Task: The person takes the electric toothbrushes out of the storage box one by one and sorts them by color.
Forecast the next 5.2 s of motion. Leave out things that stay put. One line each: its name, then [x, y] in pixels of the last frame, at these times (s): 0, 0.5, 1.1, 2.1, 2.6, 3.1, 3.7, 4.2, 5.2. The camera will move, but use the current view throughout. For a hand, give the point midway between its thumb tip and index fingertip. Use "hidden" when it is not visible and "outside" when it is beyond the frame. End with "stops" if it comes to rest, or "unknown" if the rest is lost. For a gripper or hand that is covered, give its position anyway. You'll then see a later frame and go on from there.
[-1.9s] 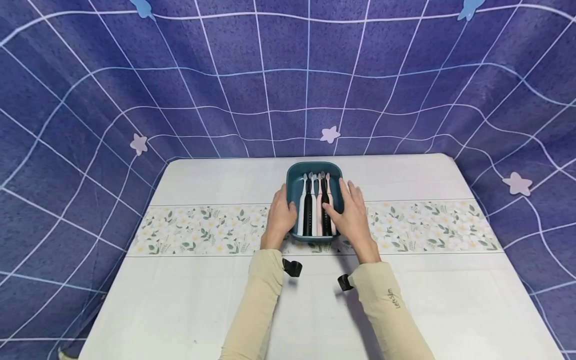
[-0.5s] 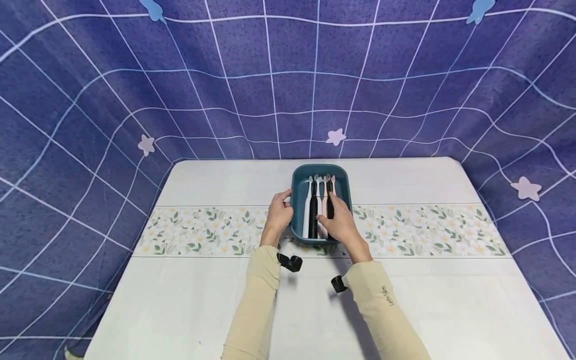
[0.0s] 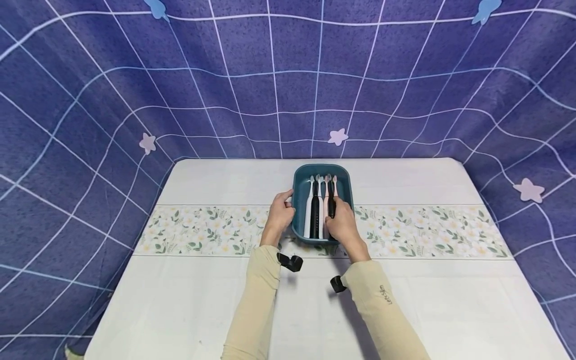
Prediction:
black electric toothbrush: [331, 206] [328, 207] [328, 206] [337, 189] [347, 177] [363, 169] [378, 169] stops
right hand: [325, 205] [323, 206] [323, 205] [332, 190] [342, 178] [357, 172] [373, 172] stops

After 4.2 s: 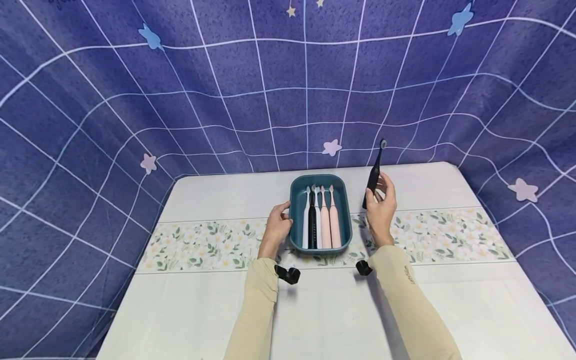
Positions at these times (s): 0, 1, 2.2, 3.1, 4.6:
right hand: [369, 181] [367, 183] [365, 185] [374, 187] [326, 198]

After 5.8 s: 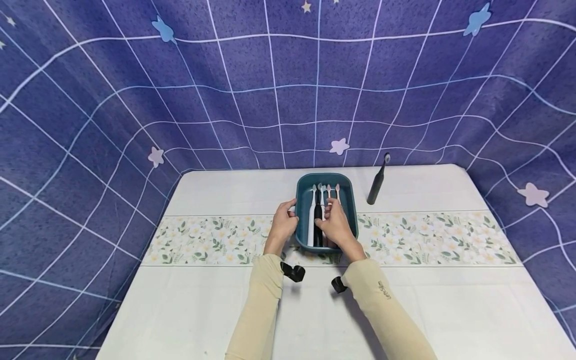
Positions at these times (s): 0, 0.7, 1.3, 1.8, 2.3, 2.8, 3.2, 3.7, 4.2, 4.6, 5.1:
black electric toothbrush: [318, 216] [317, 215] [314, 215] [312, 214] [312, 214] [316, 207] [321, 201] [327, 196] [333, 193] [340, 189] [353, 189]
right hand: [316, 209] [312, 210] [307, 213] [305, 212] [305, 211] [310, 204] [316, 197] [322, 195] [328, 193] [335, 190] [348, 189]

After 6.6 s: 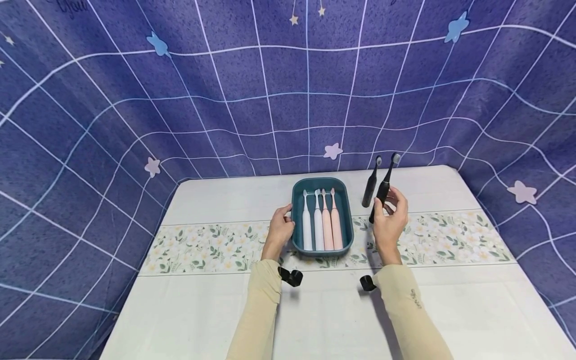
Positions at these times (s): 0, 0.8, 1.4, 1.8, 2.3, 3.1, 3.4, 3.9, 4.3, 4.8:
right hand: [379, 193] [384, 190] [386, 187] [385, 185] [385, 184] [383, 187] [383, 189] [389, 190] [382, 194] [362, 196]

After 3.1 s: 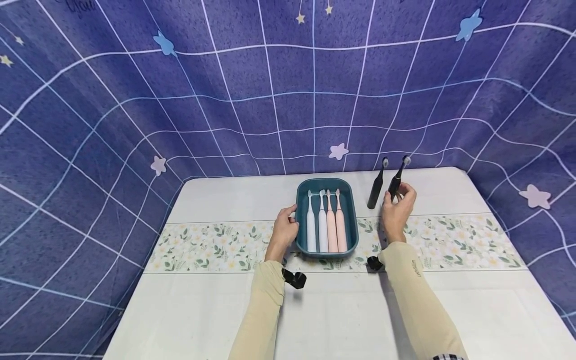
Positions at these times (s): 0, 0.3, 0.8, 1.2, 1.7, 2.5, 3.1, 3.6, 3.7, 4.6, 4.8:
right hand: [389, 188] [390, 191] [395, 192] [389, 197] [368, 198] [324, 207] [308, 218] [304, 221] [303, 222] [303, 216] [305, 215]

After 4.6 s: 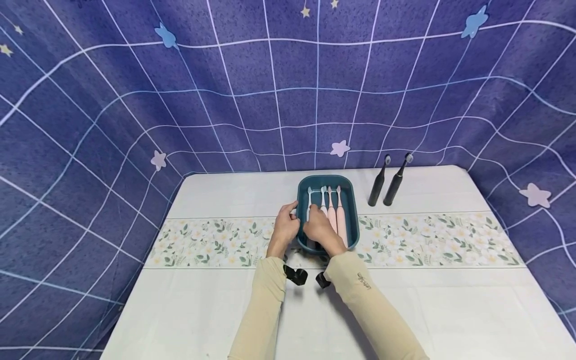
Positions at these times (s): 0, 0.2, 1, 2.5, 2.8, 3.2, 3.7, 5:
white electric toothbrush: [310, 216] [309, 216] [308, 213] [320, 198] [327, 194] [336, 192] [350, 190] [381, 188]
right hand: [304, 212] [306, 211] [303, 216] [316, 201] [322, 198] [331, 195] [345, 193] [377, 193]

